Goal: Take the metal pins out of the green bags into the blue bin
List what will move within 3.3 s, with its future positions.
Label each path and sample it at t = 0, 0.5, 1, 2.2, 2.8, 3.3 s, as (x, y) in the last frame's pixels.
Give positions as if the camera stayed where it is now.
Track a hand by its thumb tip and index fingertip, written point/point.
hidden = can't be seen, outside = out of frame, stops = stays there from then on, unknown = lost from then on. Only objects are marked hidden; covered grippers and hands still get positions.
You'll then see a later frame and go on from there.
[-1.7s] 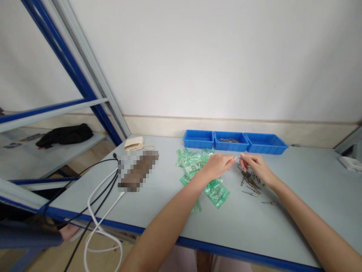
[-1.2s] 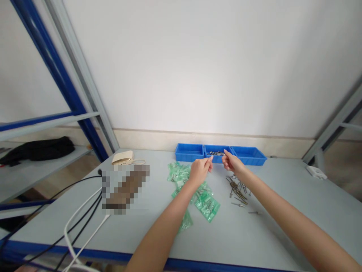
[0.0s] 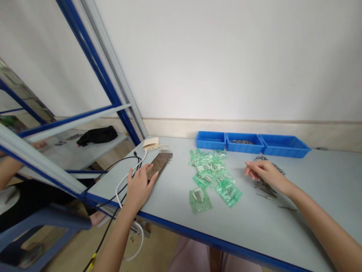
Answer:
left hand: (158, 173)/(152, 164) (161, 172)/(156, 166) (154, 170)/(150, 160) (244, 171)/(245, 165) (159, 161)/(156, 156) (162, 168)/(161, 163)
right hand: (245, 163)/(246, 178) (243, 165)/(245, 180) (271, 188)/(270, 183) (259, 187)/(262, 191) (250, 182)/(253, 186) (250, 181)/(252, 186)

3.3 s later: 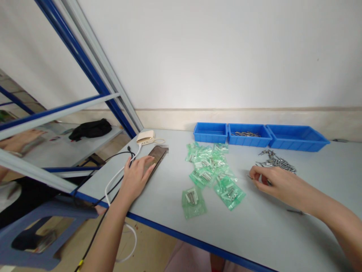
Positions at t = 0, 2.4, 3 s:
thin metal pin: (251, 178) (249, 159) (250, 160)
left hand: (154, 165)/(154, 159) (245, 161)/(240, 161) (245, 161)/(240, 162)

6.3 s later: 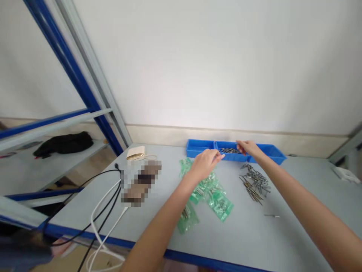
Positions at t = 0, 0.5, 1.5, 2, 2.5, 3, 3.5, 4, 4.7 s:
thin metal pin: (272, 215) (258, 198) (238, 173) (236, 176) (233, 178) (234, 178) (233, 177) (233, 178) (236, 143)
left hand: (223, 157)/(219, 159) (135, 220)/(131, 198) (148, 190)/(148, 180) (233, 179)/(231, 172) (229, 178)/(225, 177) (231, 179)/(227, 178) (231, 177)/(227, 177) (231, 179)/(225, 178) (219, 165)/(214, 175)
right hand: (235, 139)/(237, 152) (272, 207)/(265, 200) (240, 174)/(237, 173) (239, 173)/(237, 174) (234, 175)/(234, 184) (234, 177)/(233, 183) (235, 177)/(234, 184) (235, 178)/(233, 183) (237, 142)/(238, 151)

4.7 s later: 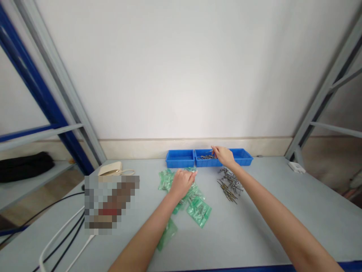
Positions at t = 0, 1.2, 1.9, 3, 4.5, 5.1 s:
left hand: (197, 173)/(194, 184) (203, 181)/(201, 182) (203, 180)/(201, 180) (203, 180)/(201, 180) (203, 180)/(199, 185) (202, 180)/(196, 185)
right hand: (212, 149)/(214, 158) (208, 181)/(207, 182) (208, 177)/(210, 183) (208, 178)/(210, 183) (207, 178)/(207, 181) (220, 172)/(225, 175)

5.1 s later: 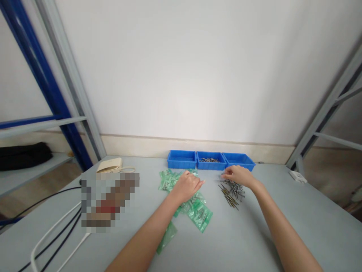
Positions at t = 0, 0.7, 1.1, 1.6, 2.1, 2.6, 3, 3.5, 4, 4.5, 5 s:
left hand: (204, 181)/(197, 186) (205, 183)/(205, 179) (204, 183)/(201, 183) (203, 181)/(200, 182) stops
right hand: (221, 174)/(226, 178) (213, 180)/(212, 180) (206, 184)/(206, 182) (207, 184)/(209, 183) (208, 177)/(211, 187) (208, 178)/(211, 186) (206, 181)/(208, 184) stops

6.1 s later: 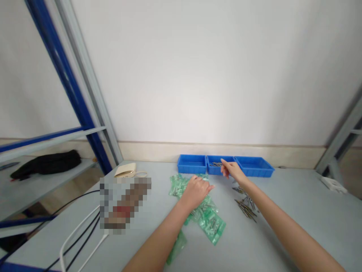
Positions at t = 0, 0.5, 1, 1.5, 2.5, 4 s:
thin metal pin: hidden hidden hidden (229, 186) (219, 189) (219, 188)
left hand: (214, 187)/(206, 189) (213, 188)/(208, 192) (213, 188)/(208, 193) (213, 189)/(210, 191) (217, 191)/(214, 190) (217, 191)/(213, 191)
right hand: (222, 159)/(220, 174) (241, 192)/(241, 191) (239, 189)/(238, 189) (233, 187)/(233, 190) (223, 188)/(225, 198) (223, 188)/(224, 195)

